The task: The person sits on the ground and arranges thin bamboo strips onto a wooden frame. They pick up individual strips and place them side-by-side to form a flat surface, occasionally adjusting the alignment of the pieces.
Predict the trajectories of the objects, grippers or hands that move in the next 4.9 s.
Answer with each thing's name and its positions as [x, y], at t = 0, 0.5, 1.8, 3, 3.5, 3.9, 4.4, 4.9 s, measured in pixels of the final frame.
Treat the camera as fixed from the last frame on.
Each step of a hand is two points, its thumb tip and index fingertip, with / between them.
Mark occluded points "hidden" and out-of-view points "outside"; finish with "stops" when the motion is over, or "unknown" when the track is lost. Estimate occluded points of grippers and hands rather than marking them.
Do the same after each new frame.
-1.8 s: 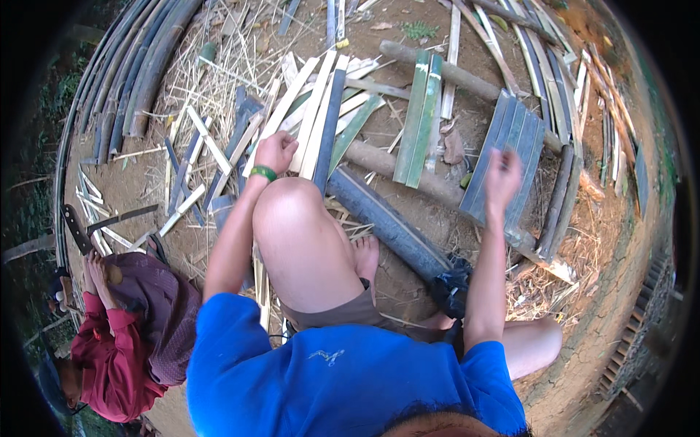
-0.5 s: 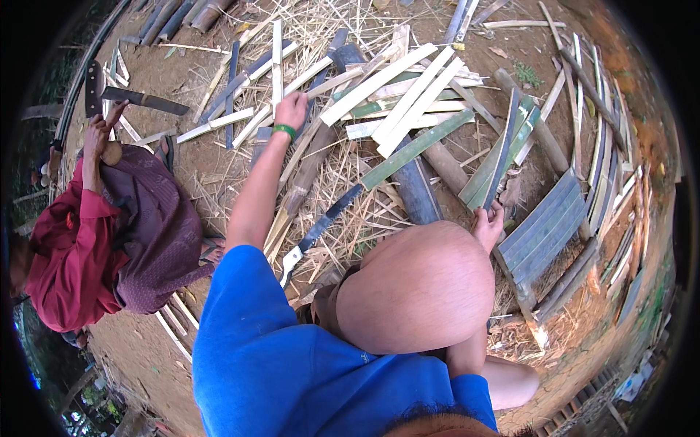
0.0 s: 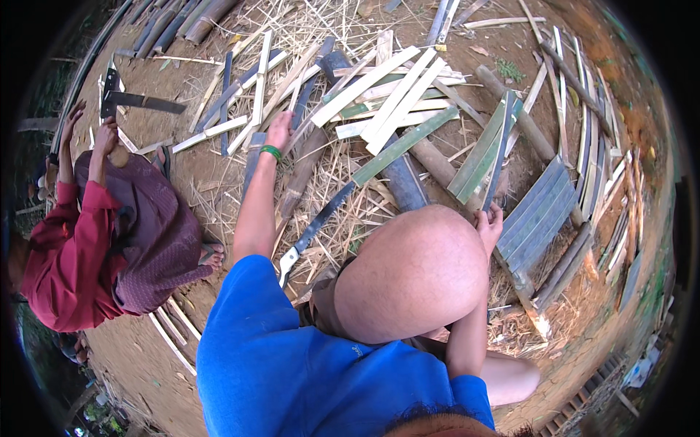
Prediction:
dark blue-grey bamboo strip: [500, 151] [508, 161] [525, 179] [522, 170] [515, 186] [518, 190] [534, 189] [529, 176]
dark bamboo strip with a pale node mark: [306, 93] [304, 104] [286, 60] [533, 186] [556, 252] [550, 239] [533, 199] [532, 185]
thin grey-brown bamboo strip: [287, 87] [280, 110] [301, 79] [455, 202] [458, 197] [451, 199] [493, 190] [499, 173]
left hand: [292, 113]/[294, 114] [277, 117]/[284, 112] [279, 115]/[262, 103] [515, 181]/[515, 177] [512, 186]/[512, 187] [513, 187]/[513, 187] [494, 187]/[499, 175] [481, 185]/[478, 178]
right hand: [479, 211]/[486, 203] [485, 215]/[491, 209] [501, 199]/[517, 203] [507, 196]/[521, 199] [537, 248]/[543, 255] [529, 241]/[538, 247] [514, 212]/[532, 214] [507, 193]/[526, 196]

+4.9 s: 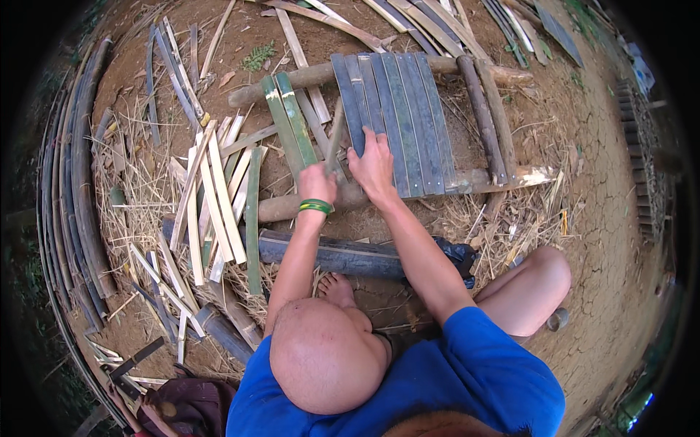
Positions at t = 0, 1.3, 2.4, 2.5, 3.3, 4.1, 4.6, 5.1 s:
dark blue-grey bamboo strip: [349, 115] [349, 129] stops
thin grey-brown bamboo strip: [334, 142] [192, 227] [214, 246] [216, 244] hidden hidden hidden hidden
plain green bamboo strip: [253, 219] [253, 219] [255, 221] [256, 220] [261, 213] [278, 172] [331, 133] [334, 133]
left hand: [333, 171]/[327, 168] [219, 231]/[198, 226] [221, 224]/[215, 223] [221, 223]/[216, 221] [201, 261]/[206, 268] [278, 207]/[277, 194] [335, 143]/[334, 139] [337, 145]/[335, 142]
right hand: [354, 150]/[370, 127] [300, 187]/[328, 145] [251, 207]/[256, 174] [251, 204]/[256, 174] [254, 196]/[258, 184] [281, 157]/[285, 142] [409, 117]/[412, 110] [360, 178]/[362, 156]

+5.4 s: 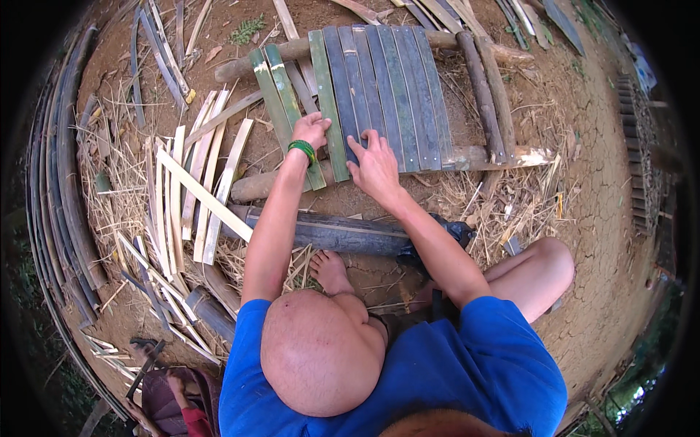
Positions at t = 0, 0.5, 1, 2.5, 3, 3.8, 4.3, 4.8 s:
left hand: [330, 118]/[326, 114] [331, 120]/[331, 116] [330, 123]/[328, 119] [332, 122]/[326, 119] [334, 119]/[323, 116] [334, 122]/[327, 118] [280, 134]/[266, 131] [288, 129]/[288, 123]
right hand: [353, 164]/[354, 139] [332, 51]/[329, 37] [338, 38]/[331, 28] [320, 54]/[313, 36] [328, 65]/[321, 31] [330, 63]/[329, 15] [302, 141]/[310, 134] [309, 135]/[314, 122]

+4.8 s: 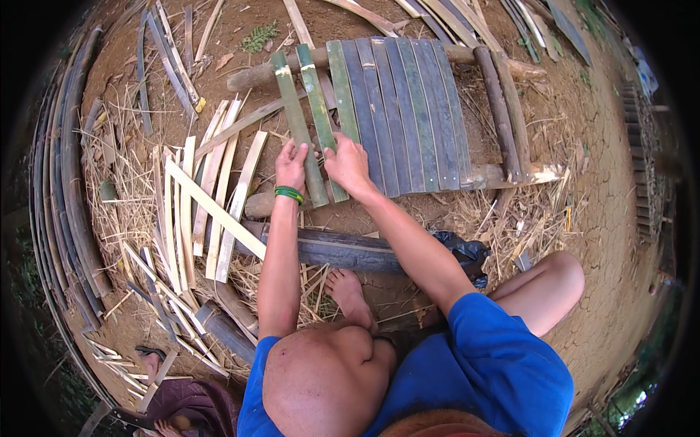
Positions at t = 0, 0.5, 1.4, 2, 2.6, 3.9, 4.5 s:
green bamboo strip with white blotches: [322, 120] [329, 119] [335, 122] stops
olive green bamboo strip with a white notch: [299, 129] [314, 124] [318, 123] [320, 124] [319, 126] [312, 125] [311, 125]
left hand: [306, 143]/[305, 136] [327, 143]/[319, 132] [322, 135]/[323, 132] [324, 138]/[325, 135] [330, 142]/[328, 137] [336, 183]/[310, 189] [336, 184]/[312, 188]
right hand: [329, 151]/[334, 138] [333, 159]/[338, 142] [353, 198]/[352, 174] [354, 205]/[351, 179] [359, 206]/[353, 178] [502, 139]/[527, 137] [501, 138]/[526, 137]

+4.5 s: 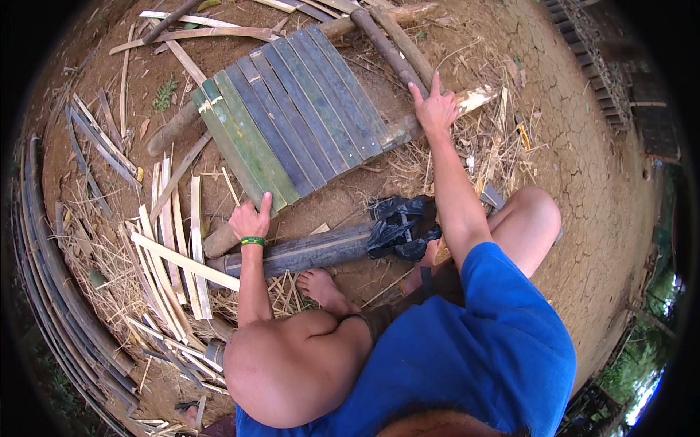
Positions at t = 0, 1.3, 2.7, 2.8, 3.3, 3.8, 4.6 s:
left hand: [271, 196]/[255, 207] [285, 214]/[260, 199] [269, 201]/[256, 191] [270, 201]/[257, 190] [274, 203]/[251, 187] [293, 216]/[244, 182] [220, 264]/[200, 274]
right hand: [411, 87]/[438, 74] [298, 210]/[281, 186] [298, 208]/[280, 203] [299, 208]/[281, 203] [299, 196]/[288, 180] unknown

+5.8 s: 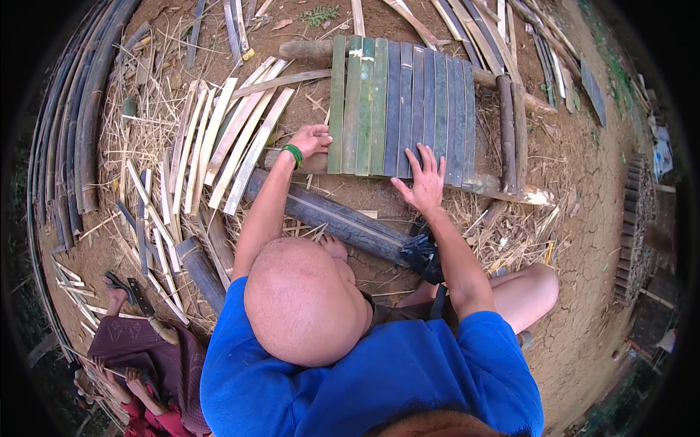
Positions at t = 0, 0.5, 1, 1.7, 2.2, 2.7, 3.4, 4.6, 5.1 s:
plain green bamboo strip: [378, 107] [378, 107] [378, 107] [378, 107] [378, 107] [378, 107] [378, 107] [377, 90] [379, 79]
dark grey bamboo strip with a cream underside: [215, 126] [215, 126] [215, 126] [208, 138] [230, 115] [195, 106] [447, 143] [362, 100] [374, 96]
left hand: [332, 138]/[333, 131] [333, 137]/[334, 130] [272, 142]/[259, 134] [220, 157]/[214, 154] [193, 160]/[193, 149] [160, 100]/[152, 80] [354, 112]/[314, 98] [340, 112]/[347, 115] [346, 115]/[348, 108]

